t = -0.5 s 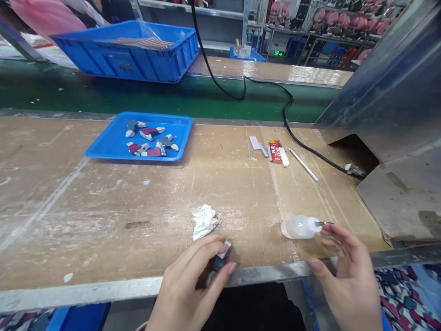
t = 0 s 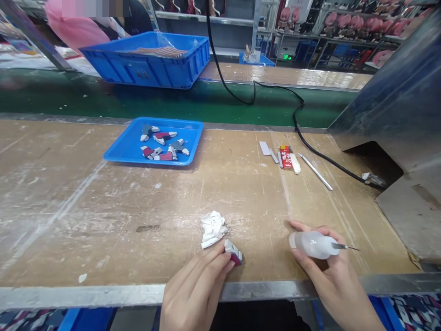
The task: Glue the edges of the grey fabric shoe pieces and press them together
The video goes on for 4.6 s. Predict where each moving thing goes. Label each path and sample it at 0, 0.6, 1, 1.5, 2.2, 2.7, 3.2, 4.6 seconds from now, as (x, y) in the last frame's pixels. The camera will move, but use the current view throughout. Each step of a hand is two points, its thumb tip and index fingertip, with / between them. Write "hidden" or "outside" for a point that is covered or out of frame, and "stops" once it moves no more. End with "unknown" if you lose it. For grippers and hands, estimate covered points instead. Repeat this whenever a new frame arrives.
grey, maroon and white shoe piece: (232, 252) (237, 264) (238, 265) (239, 266) (239, 268) (241, 272) (242, 269) (239, 262)
clear plastic glue bottle with needle tip: (315, 245) (342, 261) (317, 286) (296, 276) (318, 282) (314, 280) (314, 288) (314, 289)
left hand: (221, 265)/(231, 260) (222, 280)/(239, 280) (223, 289)/(239, 282) (225, 287)/(239, 281) (224, 289)/(239, 286) (235, 280)/(242, 270) (235, 277)/(240, 280) (231, 270)/(235, 275)
right hand: (296, 250)/(304, 234) (352, 267)/(332, 246) (310, 284)/(317, 268) (287, 273)/(300, 263) (316, 274)/(319, 264) (307, 282)/(317, 264) (296, 283)/(310, 273) (287, 295)/(304, 274)

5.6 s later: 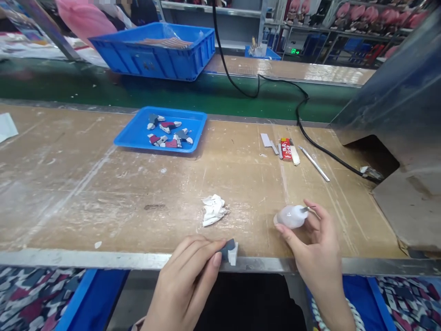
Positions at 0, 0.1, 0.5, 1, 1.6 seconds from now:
grey, maroon and white shoe piece: (229, 250) (228, 263) (261, 321) outside outside
left hand: (216, 257)/(230, 245) (216, 269)/(227, 252) outside/(254, 302) outside/(257, 312) outside
right hand: (277, 225)/(304, 204) (297, 233)/(318, 210) outside/(241, 297) outside/(238, 313) outside

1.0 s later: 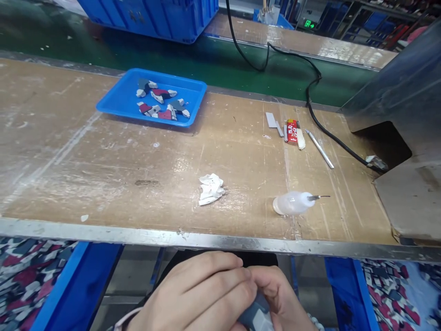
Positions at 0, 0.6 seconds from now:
grey, maroon and white shoe piece: (256, 314) (241, 325)
left hand: (237, 323)/(251, 289) outside/(275, 320)
right hand: outside/(230, 287) outside/(229, 304)

